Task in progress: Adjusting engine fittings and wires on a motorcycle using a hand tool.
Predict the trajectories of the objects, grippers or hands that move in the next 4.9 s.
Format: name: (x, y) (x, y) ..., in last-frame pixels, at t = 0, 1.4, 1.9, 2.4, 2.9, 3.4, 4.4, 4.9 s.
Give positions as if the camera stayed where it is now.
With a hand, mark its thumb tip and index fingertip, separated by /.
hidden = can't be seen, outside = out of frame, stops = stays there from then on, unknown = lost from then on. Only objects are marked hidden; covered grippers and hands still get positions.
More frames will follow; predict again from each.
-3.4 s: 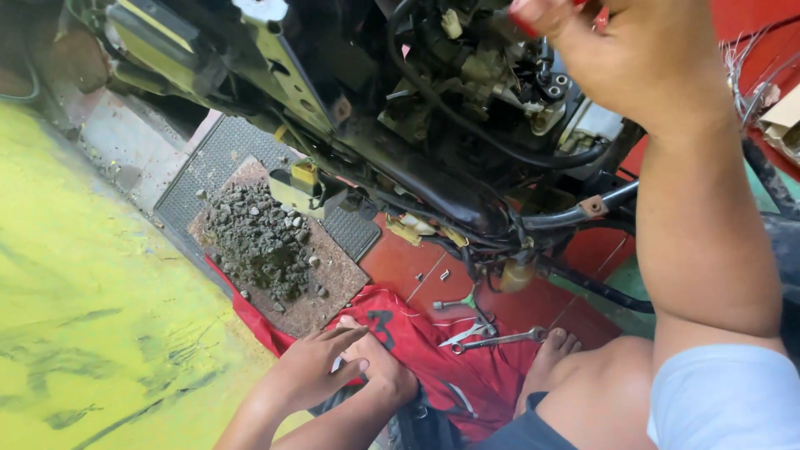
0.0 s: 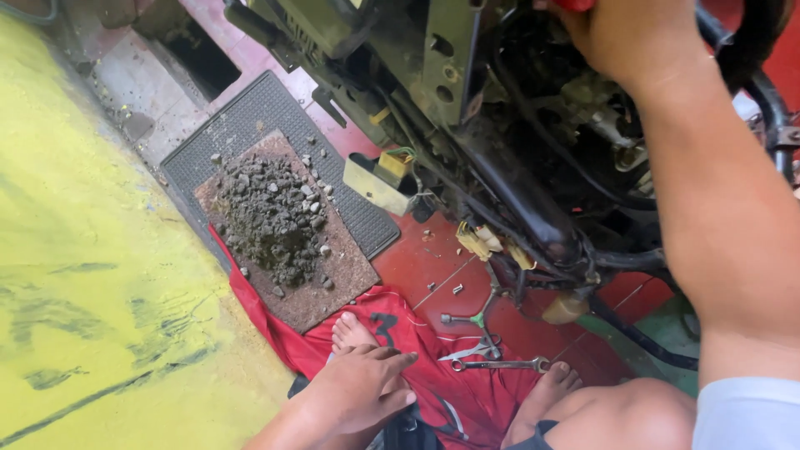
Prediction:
red-handled brush: (572, 5) hidden (638, 130) (648, 162) (607, 187) (613, 184) (556, 145) (559, 136)
left hand: (406, 396)/(409, 356) (455, 358)/(466, 328) (549, 247)/(563, 204) (554, 228)/(566, 201) (557, 229)/(569, 208) (564, 228)/(576, 208) (549, 242)/(566, 210) (533, 251)/(568, 214)
right hand: (545, 25)/(565, 7) (582, 68)/(581, 62) (619, 155)/(604, 145) (649, 172)/(645, 171) (617, 212)/(625, 203) (609, 196)/(623, 182) (549, 170)/(562, 169) (549, 158)/(558, 162)

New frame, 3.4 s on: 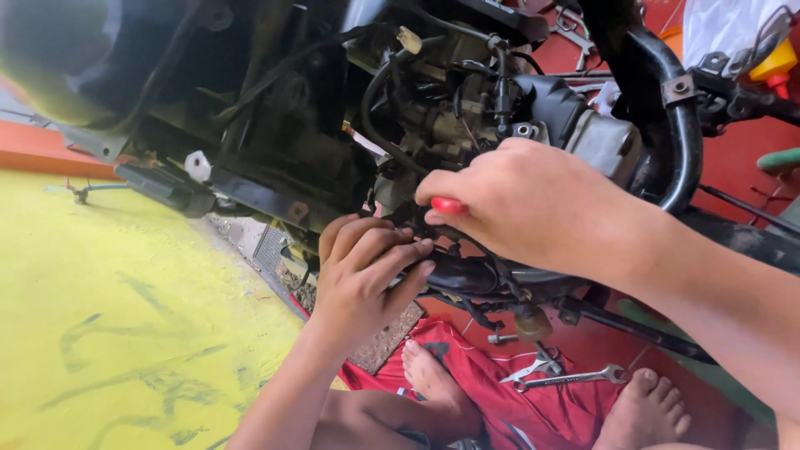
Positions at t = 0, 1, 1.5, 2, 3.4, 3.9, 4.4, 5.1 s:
red-handled brush: (446, 207) (391, 192) (390, 183) (420, 158) (510, 174) (556, 144) (569, 147) (583, 147)
left hand: (429, 260)/(427, 241) (430, 273)/(426, 242) (428, 283)/(430, 244) (428, 283)/(427, 241) (418, 291)/(414, 248) (418, 292)/(414, 252) (421, 289)/(419, 248) (421, 289)/(420, 249)
right hand: (445, 221)/(458, 200) (395, 215)/(415, 205) (386, 207)/(409, 200) (414, 186)/(417, 183) (507, 205)/(517, 194) (547, 172)/(545, 165) (561, 176)/(570, 174) (581, 171)/(572, 162)

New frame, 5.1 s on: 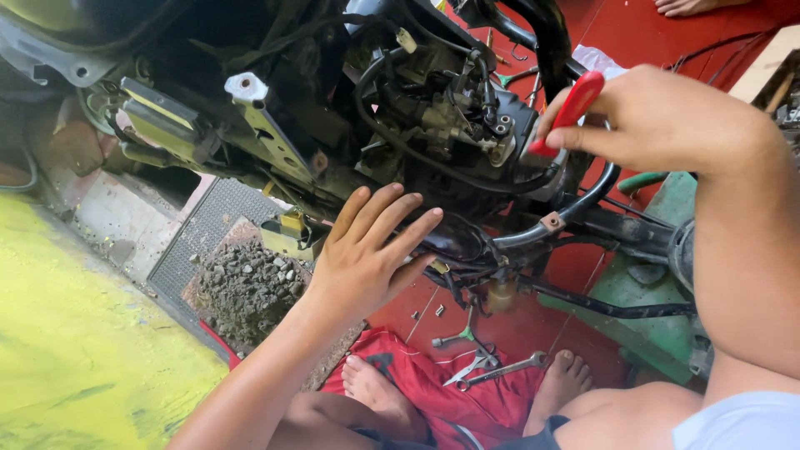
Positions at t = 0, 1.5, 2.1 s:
red-handled brush: (564, 120) (538, 128) (525, 130)
right hand: (565, 139)/(552, 136) (548, 137)/(548, 138) (530, 147)/(557, 144)

